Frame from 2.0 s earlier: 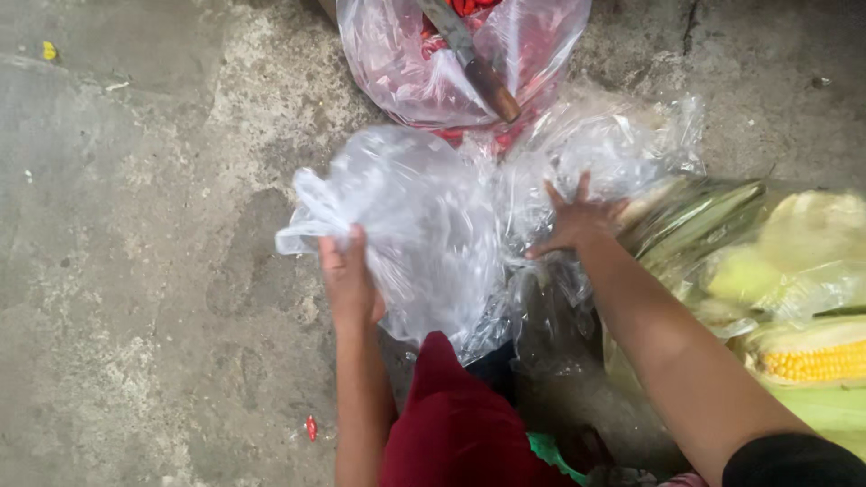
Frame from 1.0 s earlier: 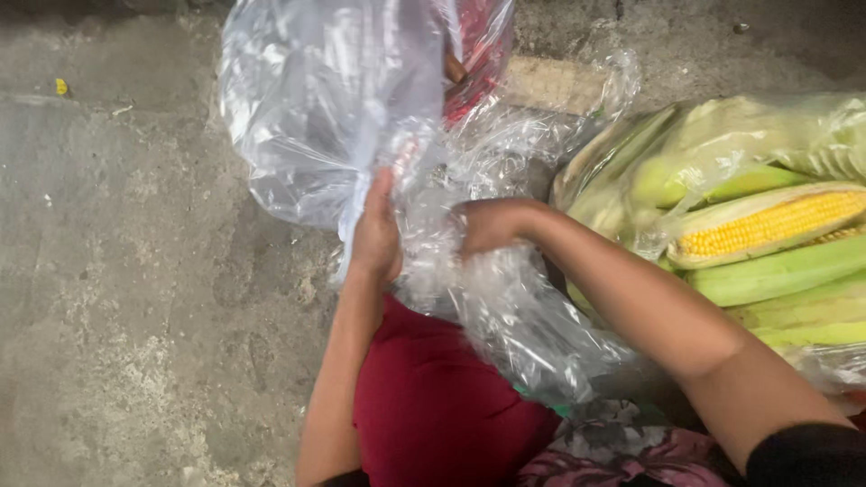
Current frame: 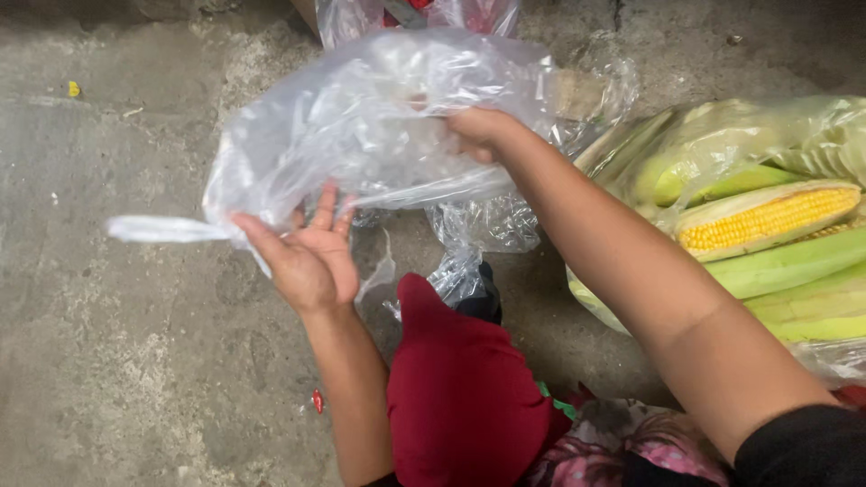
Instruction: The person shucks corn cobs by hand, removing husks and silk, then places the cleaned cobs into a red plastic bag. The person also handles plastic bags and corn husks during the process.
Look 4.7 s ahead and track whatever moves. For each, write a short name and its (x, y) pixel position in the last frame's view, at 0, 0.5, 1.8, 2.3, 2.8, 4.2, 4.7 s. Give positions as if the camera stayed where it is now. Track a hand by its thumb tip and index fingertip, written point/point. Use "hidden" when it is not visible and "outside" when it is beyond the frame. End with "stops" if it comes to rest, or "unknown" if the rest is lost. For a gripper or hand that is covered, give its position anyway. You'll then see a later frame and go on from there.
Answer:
translucent white plastic bag: (372, 129) (304, 162) (338, 266) (338, 266) (338, 266) (391, 245) (441, 237)
crumpled clear plastic wrap: (501, 210) (501, 210) (498, 187) (486, 240) (520, 142) (495, 183) (559, 128)
left hand: (237, 234)/(248, 206) (225, 218)/(234, 227) (465, 215)/(414, 173) (502, 244)/(507, 237) (456, 358)/(453, 333) (494, 222)/(505, 223) (424, 231)/(370, 200)
right hand: (421, 104)/(411, 106) (361, 190)/(363, 122) (534, 145)/(573, 104) (521, 250)/(491, 229) (550, 142)/(552, 127) (533, 215)/(528, 193) (579, 150)/(587, 125)

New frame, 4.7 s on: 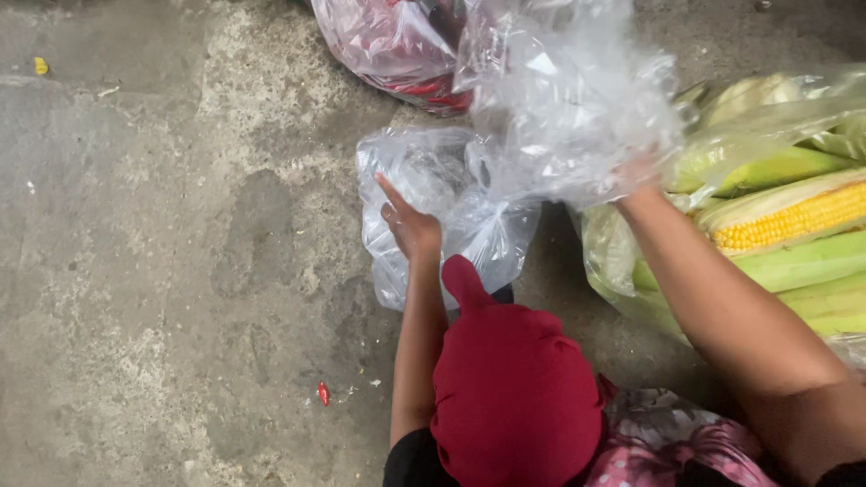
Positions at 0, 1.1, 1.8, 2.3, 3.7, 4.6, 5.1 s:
translucent white plastic bag: (444, 216) (465, 153) (489, 144) outside stops
crumpled clear plastic wrap: (568, 101) (494, 142) hidden hidden hidden hidden hidden
yellow corn cob: (792, 219) (792, 219) (792, 219) (792, 219) (780, 198) outside (855, 250)
green corn husk: hidden hidden hidden hidden (753, 184) outside (849, 278)
left hand: (425, 211)/(367, 177) (426, 203)/(441, 189) (417, 187)/(389, 177) (574, 97)/outside (793, 216)/(732, 171) outside (837, 163)/(856, 182)
right hand: (587, 125)/(595, 100) (508, 181)/(507, 147) (750, 128)/(740, 95) outside (815, 219)/(794, 195) outside outside

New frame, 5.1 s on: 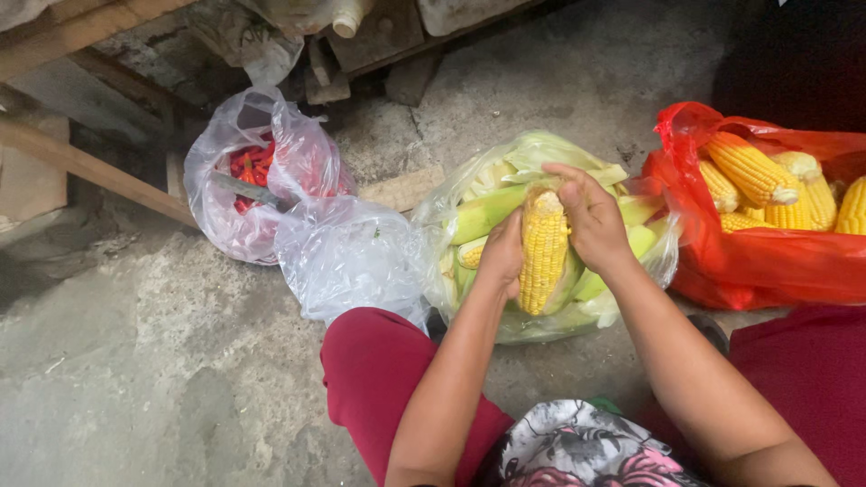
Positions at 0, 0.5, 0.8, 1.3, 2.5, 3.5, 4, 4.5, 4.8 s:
yellow corn cob: (543, 252) (533, 212) (527, 188) (509, 197) (460, 180) (433, 187) (417, 306) (434, 280) (425, 278)
green corn husk: (570, 265) (549, 248) (559, 218) (543, 215) (543, 234) (522, 267) hidden hidden hidden
clear plastic bag of unshucked corn: (545, 237) (545, 237) (545, 237) (545, 237) (545, 237) (545, 237) (555, 234) (565, 232) (558, 235)
left hand: (521, 203)/(549, 204) (499, 195)/(532, 196) (483, 206)/(524, 186) (512, 183)/(428, 164) (412, 129)/(346, 89) (398, 128)/(369, 89) (470, 257)/(445, 226) (454, 213)/(444, 213) (447, 209)/(432, 206)
right hand: (566, 181)/(547, 173) (549, 153)/(533, 165) (597, 122)/(579, 140) (550, 153)/(550, 171) (501, 249)/(497, 181) (514, 285)/(515, 278) (502, 184)/(500, 162) (536, 144)/(550, 133) (448, 240)/(452, 223)

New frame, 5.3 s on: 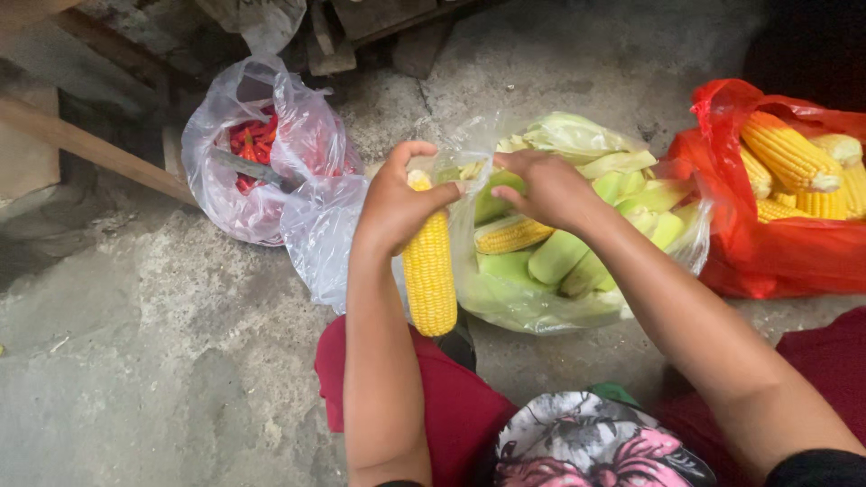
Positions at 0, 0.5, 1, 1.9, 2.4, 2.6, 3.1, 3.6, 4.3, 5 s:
yellow corn cob: (429, 257) (543, 224) (539, 201) (554, 210) (633, 180) (631, 175) (640, 164) (610, 174) stops
left hand: (457, 192)/(434, 155) (530, 133)/(529, 124) (558, 161)/(496, 142) (507, 161)/(549, 162) (538, 180)/(524, 119) (551, 222)/(543, 120) (537, 184)/(521, 186) (519, 154)/(537, 145) (564, 190)/(559, 179) (568, 196)/(563, 191)
right hand: (491, 201)/(489, 172) (547, 252)/(533, 221) (550, 264)/(573, 189) (553, 274)/(575, 207) (611, 230)/(633, 174) (610, 229)/(640, 168) (612, 223)/(652, 157) (590, 237)/(623, 172) (665, 196)/(595, 194) (650, 200)/(599, 184)

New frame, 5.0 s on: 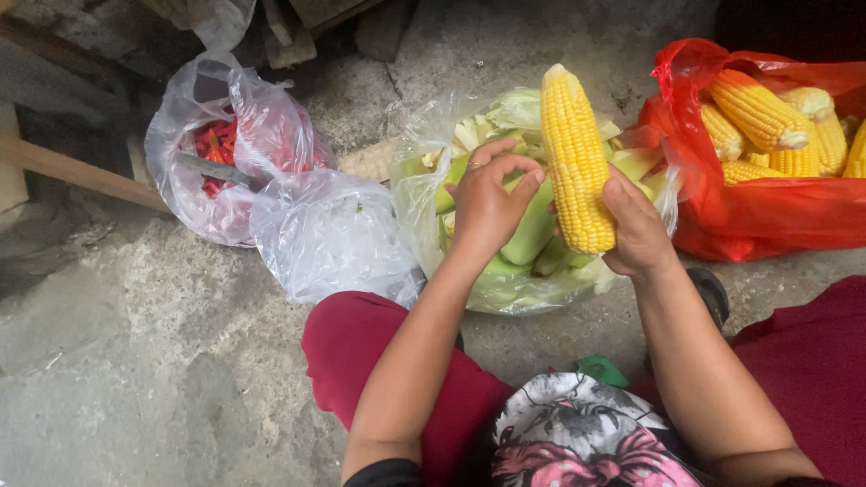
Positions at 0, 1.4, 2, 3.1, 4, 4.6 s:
yellow corn cob: (576, 160) (547, 160) (518, 167) (484, 184) (476, 179) (496, 181)
left hand: (538, 179)/(532, 174) (533, 190)/(527, 173) (532, 195)/(519, 161) (463, 193)/(515, 139) (455, 179)/(504, 133) (501, 180)/(507, 160)
right hand: (616, 179)/(567, 164) (558, 193)/(564, 152) (551, 173)/(558, 160) (568, 180)/(571, 161) (538, 205)/(535, 184) (521, 203)/(526, 168)

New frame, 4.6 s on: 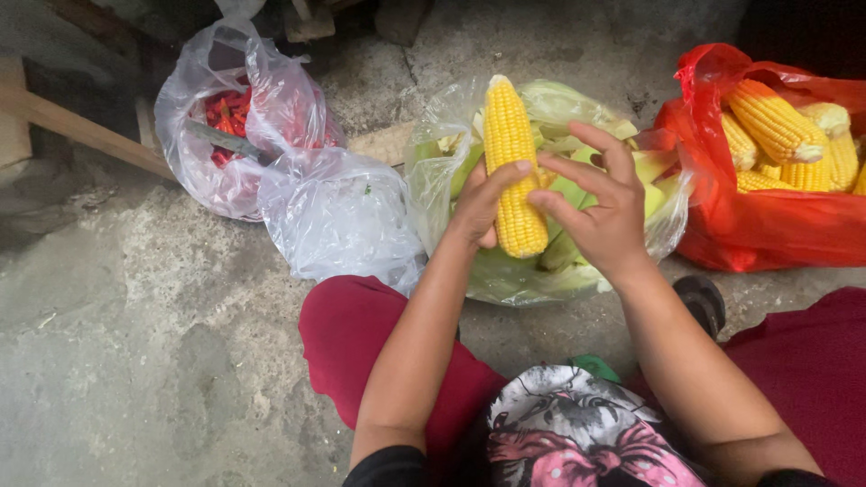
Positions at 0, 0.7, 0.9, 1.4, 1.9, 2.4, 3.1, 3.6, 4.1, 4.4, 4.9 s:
yellow corn cob: (513, 168) (503, 164) (493, 159) (485, 152) (475, 145) (483, 130) (534, 143) (788, 103) (752, 137) (724, 136) (724, 136)
left hand: (519, 166)/(525, 147) (456, 133)/(519, 138) (462, 128)/(501, 128) (444, 121)/(495, 125) (433, 119)/(482, 115) (449, 120)/(470, 103) (534, 146)/(525, 161) (510, 162)/(513, 106) (485, 156)/(488, 112) (501, 173)/(495, 133) (496, 207)/(494, 192)
right hand: (540, 189)/(549, 153) (560, 196)/(581, 149) (545, 194)/(547, 181) (568, 202)/(562, 191) (550, 220)/(564, 194) (554, 204)/(567, 194) (533, 210)/(540, 170) (741, 139)/(762, 115) (742, 152)/(767, 136) (741, 161)/(756, 148) (577, 191)/(578, 178)

